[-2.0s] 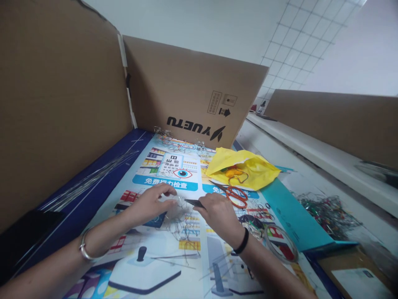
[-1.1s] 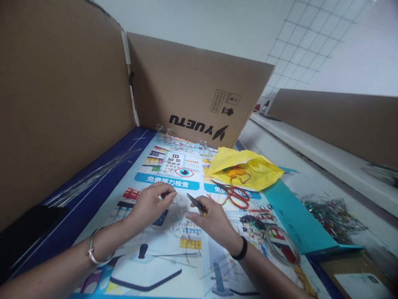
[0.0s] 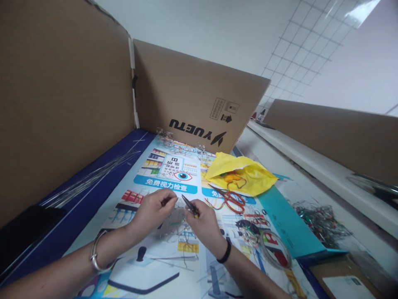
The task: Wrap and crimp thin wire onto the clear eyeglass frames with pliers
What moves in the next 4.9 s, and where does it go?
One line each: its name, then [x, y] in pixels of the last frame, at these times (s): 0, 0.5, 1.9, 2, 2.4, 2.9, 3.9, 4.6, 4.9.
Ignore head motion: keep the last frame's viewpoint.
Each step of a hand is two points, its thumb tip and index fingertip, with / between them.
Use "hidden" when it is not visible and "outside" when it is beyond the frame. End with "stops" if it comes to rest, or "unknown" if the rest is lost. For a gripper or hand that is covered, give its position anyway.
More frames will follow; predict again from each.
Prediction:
left hand: [174, 199]/[176, 204] [175, 201]/[176, 205] [179, 201]/[178, 208] [178, 201]/[177, 208] [175, 196]/[177, 201] [178, 199]/[178, 203] [177, 198]/[178, 204] [172, 207]/[177, 207] [170, 208]/[176, 207]
right hand: [189, 211]/[186, 210] [188, 211]/[184, 212] [187, 213]/[183, 212] [187, 213]/[183, 211] [193, 211]/[196, 209] [193, 214]/[197, 210] [190, 215]/[196, 215] [188, 215]/[194, 216] [186, 217]/[192, 218]

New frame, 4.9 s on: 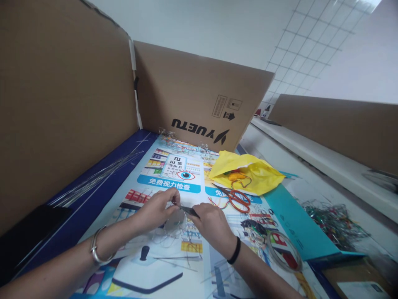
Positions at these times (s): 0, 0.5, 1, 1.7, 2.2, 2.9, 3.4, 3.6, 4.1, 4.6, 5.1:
left hand: [172, 207]/[178, 206] [174, 206]/[180, 208] [177, 202]/[179, 206] [178, 200]/[179, 205] [177, 201]/[182, 205] [179, 203]/[183, 207] [179, 203]/[180, 211] [179, 206]/[180, 212] [179, 208]/[180, 215] [178, 204]/[180, 211] [181, 207]/[182, 213]
right hand: [189, 216]/[195, 217] [188, 216]/[193, 217] [192, 217]/[198, 217] [195, 213]/[196, 212] [190, 217]/[196, 218] [188, 218]/[194, 218] [190, 215]/[192, 217] [190, 216]/[192, 219] [197, 214]/[196, 218] [193, 216]/[195, 218] [197, 216]/[197, 219]

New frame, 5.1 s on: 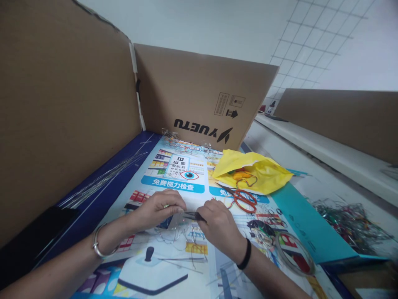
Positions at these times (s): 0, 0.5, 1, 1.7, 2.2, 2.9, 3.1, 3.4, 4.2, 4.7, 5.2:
black needle-nose pliers: [194, 216] [193, 214] [193, 214] [197, 211] [195, 210] [191, 205] [191, 204] [191, 204] [190, 215] [191, 223] [196, 210]
clear wire eyeglass frame: [178, 222] [178, 220] [179, 221] [177, 219] [179, 216] [181, 213] [182, 211] [182, 212] [175, 224] [173, 231] [177, 219]
left hand: [184, 207]/[186, 214] [181, 206]/[187, 209] [182, 206]/[186, 209] [181, 200]/[184, 205] [180, 201]/[184, 204] [178, 199]/[181, 202] [178, 198]/[181, 201] [177, 198]/[180, 201] [183, 204]/[181, 211] [184, 210]/[182, 219] [180, 202]/[181, 208]
right hand: [201, 216]/[201, 219] [201, 216]/[201, 219] [201, 218]/[201, 219] [205, 214]/[203, 215] [203, 213]/[202, 215] [203, 210]/[199, 208] [204, 210]/[199, 206] [204, 209]/[200, 203] [197, 216]/[195, 217] [189, 227]/[189, 230] [195, 215]/[194, 214]

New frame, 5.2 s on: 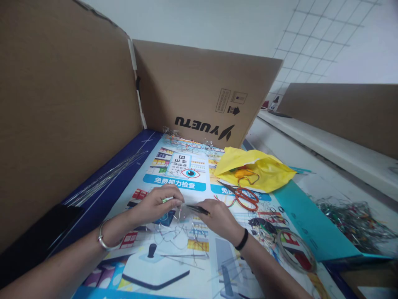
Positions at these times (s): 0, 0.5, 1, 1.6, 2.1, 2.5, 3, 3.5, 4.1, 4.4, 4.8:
black needle-nose pliers: [198, 208] [197, 203] [191, 201] [192, 198] [194, 200] [193, 209] [190, 215] [191, 214] [196, 203] [195, 206] [194, 206]
clear wire eyeglass frame: [178, 218] [181, 210] [182, 207] [185, 206] [182, 208] [179, 217] [177, 223] [177, 223] [179, 215] [181, 213] [181, 212]
left hand: [181, 200]/[182, 206] [179, 195]/[182, 199] [178, 194]/[180, 199] [179, 195]/[181, 197] [180, 195]/[182, 199] [181, 197]/[183, 203] [184, 204]/[183, 211] [184, 204]/[182, 212] [180, 198]/[183, 200] stops
right hand: [196, 213]/[195, 212] [205, 208]/[204, 210] [201, 206]/[199, 207] [203, 203]/[200, 201] [206, 204]/[202, 203] [201, 210]/[199, 211] [197, 214]/[195, 215] [199, 215]/[198, 216] [203, 208]/[203, 208] [205, 209]/[204, 210] [205, 211]/[203, 211]

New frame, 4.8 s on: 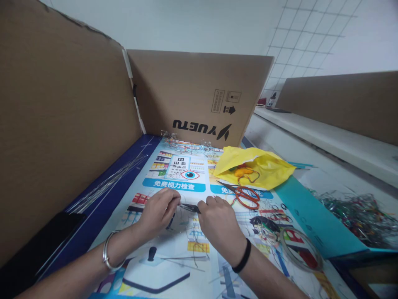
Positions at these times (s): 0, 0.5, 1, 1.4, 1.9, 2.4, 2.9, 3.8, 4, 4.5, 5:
black needle-nose pliers: [192, 208] [190, 206] [190, 205] [191, 203] [190, 207] [175, 208] [183, 207] [196, 207] [208, 222] [207, 225] [207, 219]
clear wire eyeglass frame: [178, 213] [178, 213] [178, 214] [177, 214] [178, 201] [175, 201] [176, 200] [175, 203] [178, 208] stops
left hand: [177, 199]/[179, 204] [177, 199]/[179, 202] [177, 201]/[179, 204] [177, 199]/[179, 201] [175, 188]/[177, 192] [176, 190]/[177, 196] [173, 189]/[173, 195] [172, 187]/[171, 192] [175, 191]/[174, 195] [179, 196]/[180, 196] [179, 197]/[182, 193]
right hand: [203, 212]/[201, 212] [205, 209]/[201, 210] [204, 209]/[201, 209] [204, 208]/[202, 209] [201, 207]/[199, 209] [184, 206]/[184, 204] [192, 205]/[191, 208] [206, 208]/[206, 213] [219, 220]/[219, 224] [219, 223]/[218, 228] [218, 219]/[218, 224]

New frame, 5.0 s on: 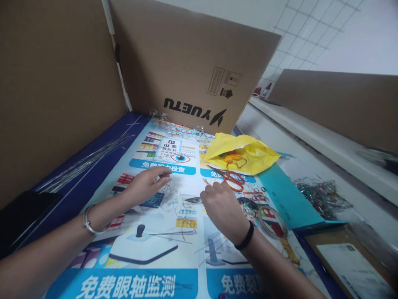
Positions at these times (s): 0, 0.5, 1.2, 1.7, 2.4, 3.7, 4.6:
black needle-nose pliers: [197, 199] [193, 196] [198, 190] [194, 193] [196, 196] [201, 193] [197, 194]
clear wire eyeglass frame: [169, 191] [169, 190] [175, 195] [180, 205] [180, 208] [179, 198] [184, 208]
left hand: [170, 178]/[172, 175] [169, 176]/[173, 173] [175, 178]/[173, 184] [184, 196]/[179, 202] [181, 196]/[184, 199] [190, 228]/[193, 232] [185, 196]/[188, 200]
right hand: [207, 199]/[207, 203] [204, 193]/[203, 197] [208, 188]/[206, 188] [206, 191]/[203, 190] [184, 206]/[183, 212] [200, 199]/[207, 206] [187, 209]/[188, 214]

